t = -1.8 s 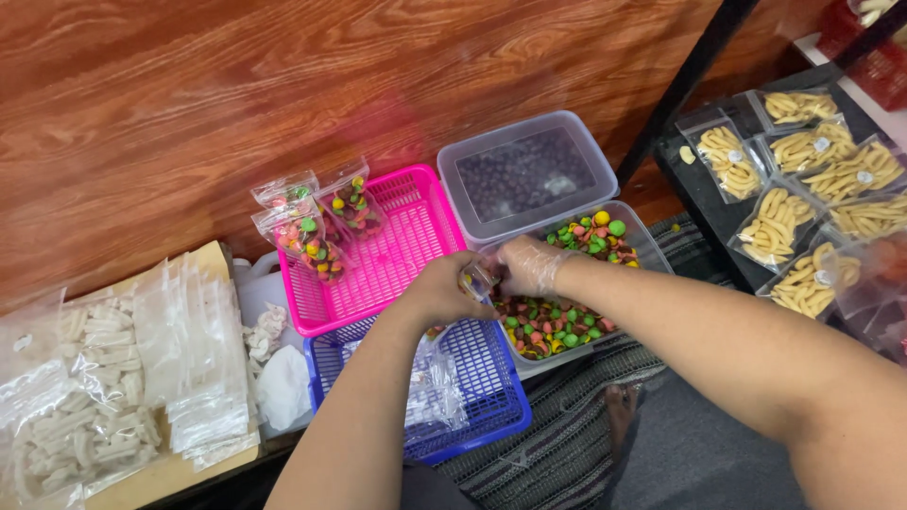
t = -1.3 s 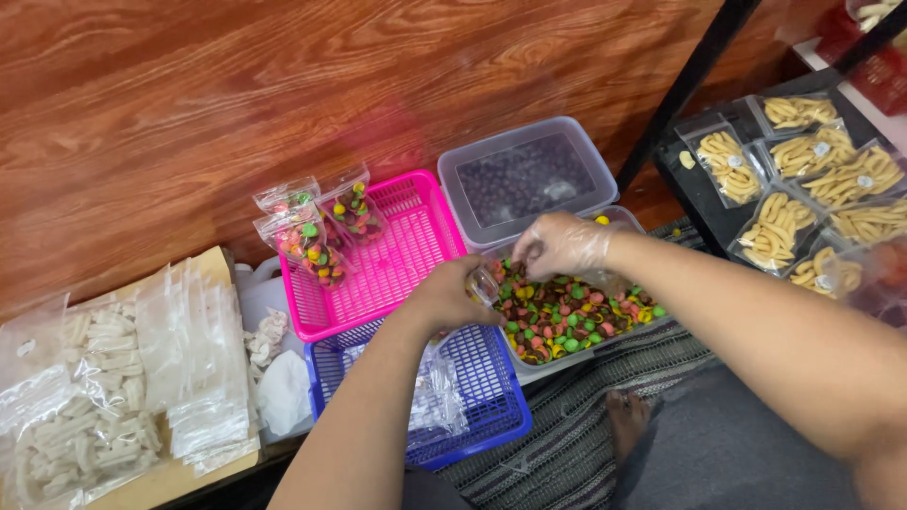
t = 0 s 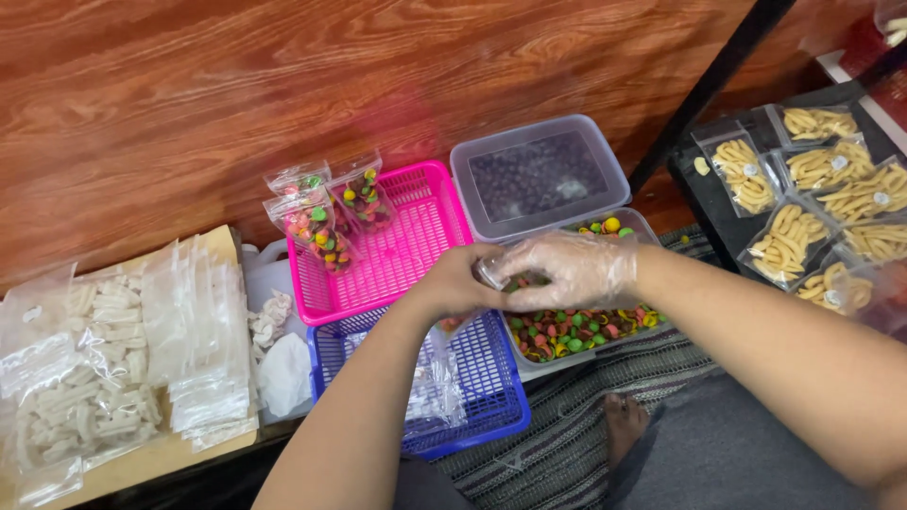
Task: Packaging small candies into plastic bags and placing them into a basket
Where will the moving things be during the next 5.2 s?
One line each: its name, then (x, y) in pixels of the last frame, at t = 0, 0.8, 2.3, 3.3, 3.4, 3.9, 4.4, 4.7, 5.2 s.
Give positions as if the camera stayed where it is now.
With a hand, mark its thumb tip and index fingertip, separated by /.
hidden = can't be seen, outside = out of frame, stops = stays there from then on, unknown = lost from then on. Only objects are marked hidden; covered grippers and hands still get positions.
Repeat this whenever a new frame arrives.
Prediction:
left hand: (521, 307)/(510, 258) (506, 325)/(499, 258) (507, 323)/(501, 264) (506, 319)/(499, 262) (507, 319)/(500, 264) (513, 321)/(500, 262) (507, 319)/(498, 262) (506, 322)/(495, 262) (516, 314)/(508, 259)
right hand: (502, 299)/(484, 301) (506, 259)/(492, 271) (571, 293)/(570, 262) (556, 286)/(546, 282) (553, 285)/(543, 282) (545, 277)/(532, 263) (506, 275)/(498, 257) (506, 268)/(490, 250) (490, 293)/(485, 293)

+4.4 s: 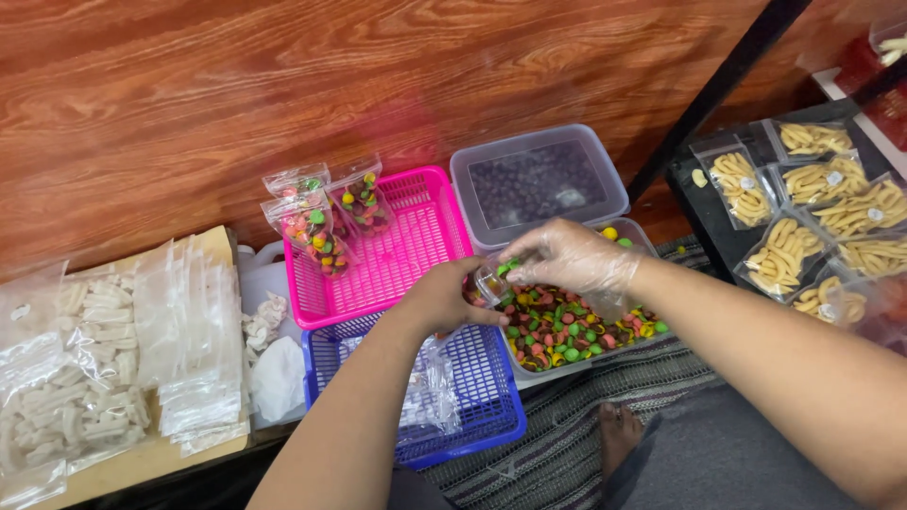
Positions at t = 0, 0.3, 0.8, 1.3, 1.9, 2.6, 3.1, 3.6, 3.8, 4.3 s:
left hand: (503, 324)/(495, 267) (503, 326)/(493, 266) (513, 319)/(505, 263) (530, 310)/(512, 254) (499, 322)/(494, 273) (494, 325)/(493, 273) (495, 333)/(494, 275) stops
right hand: (504, 280)/(495, 261) (503, 272)/(487, 254) (487, 297)/(482, 296) (497, 283)/(479, 281) (542, 306)/(519, 273) (536, 290)/(531, 293) (520, 283)/(507, 284) (505, 287)/(481, 273) (512, 285)/(482, 263) (501, 284)/(476, 261)

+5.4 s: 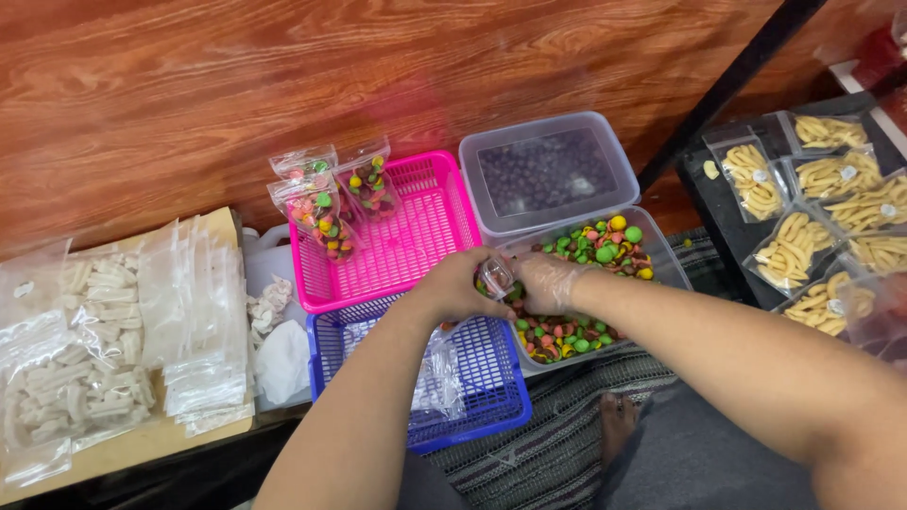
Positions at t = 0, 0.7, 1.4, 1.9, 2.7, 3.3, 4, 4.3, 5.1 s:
small clear zip bag of colorful candies: (493, 280) (495, 280) (506, 278) (503, 269) (501, 278) (497, 270) (498, 254) (502, 259) (506, 275)
left hand: (515, 320)/(506, 262) (514, 321)/(505, 260) (526, 319)/(514, 262) (529, 307)/(512, 252) (525, 321)/(522, 260) (529, 306)/(511, 248) (523, 287)/(510, 227) (521, 278)/(521, 232) (504, 343)/(511, 279)
right hand: (519, 306)/(512, 286) (542, 275)/(527, 269) (520, 268)/(515, 245) (519, 258)/(512, 241) (504, 280)/(493, 276) (509, 260)/(501, 254) (506, 275)/(497, 271) (505, 258)/(513, 283) (524, 220)/(510, 235)

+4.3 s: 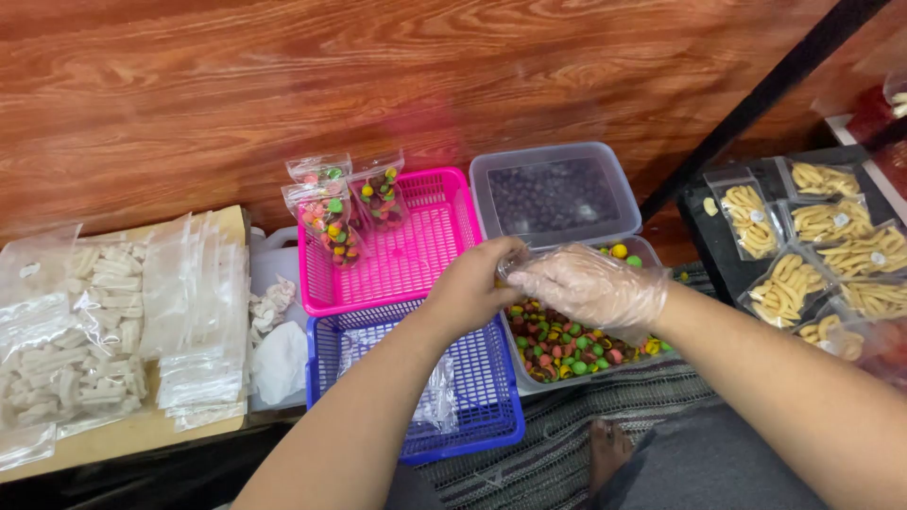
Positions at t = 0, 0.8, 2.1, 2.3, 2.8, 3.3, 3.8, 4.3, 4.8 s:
small clear zip bag of colorful candies: (507, 272) (510, 289) (494, 295) (498, 284) (497, 291) (495, 296) (497, 300) (495, 298) (506, 297)
left hand: (524, 292)/(526, 248) (504, 355)/(514, 293) (541, 311)/(519, 241) (519, 314)/(519, 255) (506, 322)/(510, 271) (505, 331)/(503, 284) (508, 335)/(510, 286) (507, 337)/(505, 287) (520, 340)/(509, 281)
right hand: (511, 271)/(516, 296) (532, 236)/(517, 249) (508, 266)/(507, 289) (517, 284)/(498, 279) (525, 335)/(505, 294) (516, 316)/(503, 298) (511, 317)/(508, 301) (527, 314)/(518, 302) (544, 283)/(542, 274)

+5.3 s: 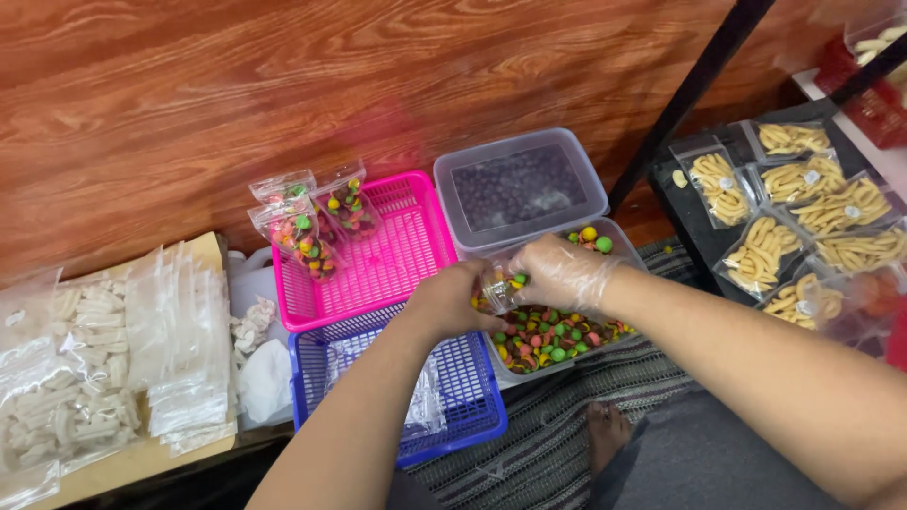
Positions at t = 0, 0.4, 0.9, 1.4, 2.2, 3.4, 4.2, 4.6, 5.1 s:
small clear zip bag of colorful candies: (495, 292) (498, 297) (487, 292) (476, 295) (455, 299) (472, 291) (477, 291) (470, 282) (458, 295)
left hand: (503, 333)/(492, 277) (510, 337)/(498, 279) (511, 323)/(496, 271) (492, 327)/(487, 272) (474, 273)/(474, 225) (498, 336)/(490, 243) (505, 339)/(496, 244) (503, 312)/(468, 222) (469, 278)/(461, 231)
right hand: (514, 300)/(511, 289) (524, 299)/(509, 290) (519, 306)/(491, 311) (504, 271)/(488, 264) (512, 292)/(502, 290) (507, 288)/(506, 281) (490, 291)/(471, 270) (460, 295)/(473, 295) (480, 273)/(477, 273)

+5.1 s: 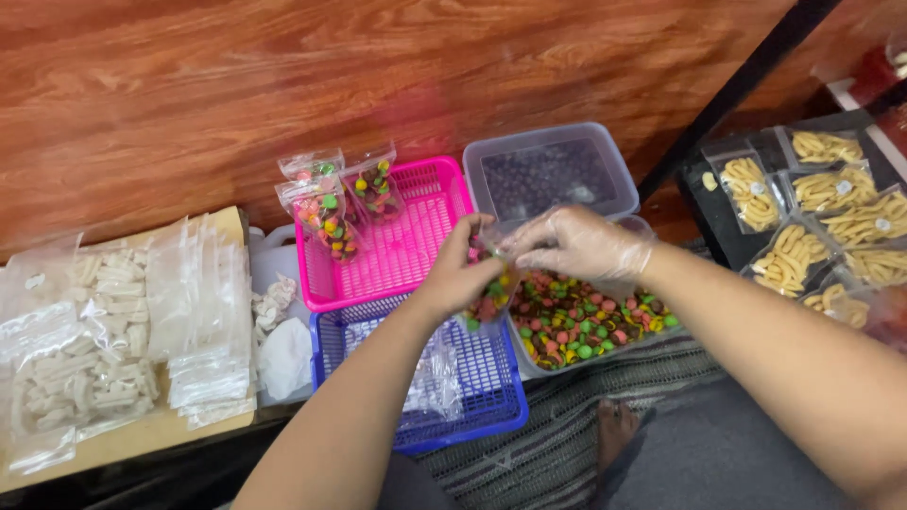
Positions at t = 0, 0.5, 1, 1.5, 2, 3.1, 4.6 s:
small clear zip bag of colorful candies: (489, 283) (475, 287) (472, 277) (475, 273) (475, 276) (512, 290) (519, 276)
left hand: (500, 268)/(493, 220) (482, 233)/(491, 238) (472, 218)/(485, 218) (472, 208)/(484, 209) (478, 219)/(488, 223) (526, 328)/(516, 269) (542, 315)/(516, 250)
right hand: (516, 262)/(511, 262) (500, 282)/(501, 256) (492, 274)/(493, 247) (503, 244)/(500, 235) (512, 262)/(510, 262) (526, 301)/(510, 282) (542, 278)/(536, 269)

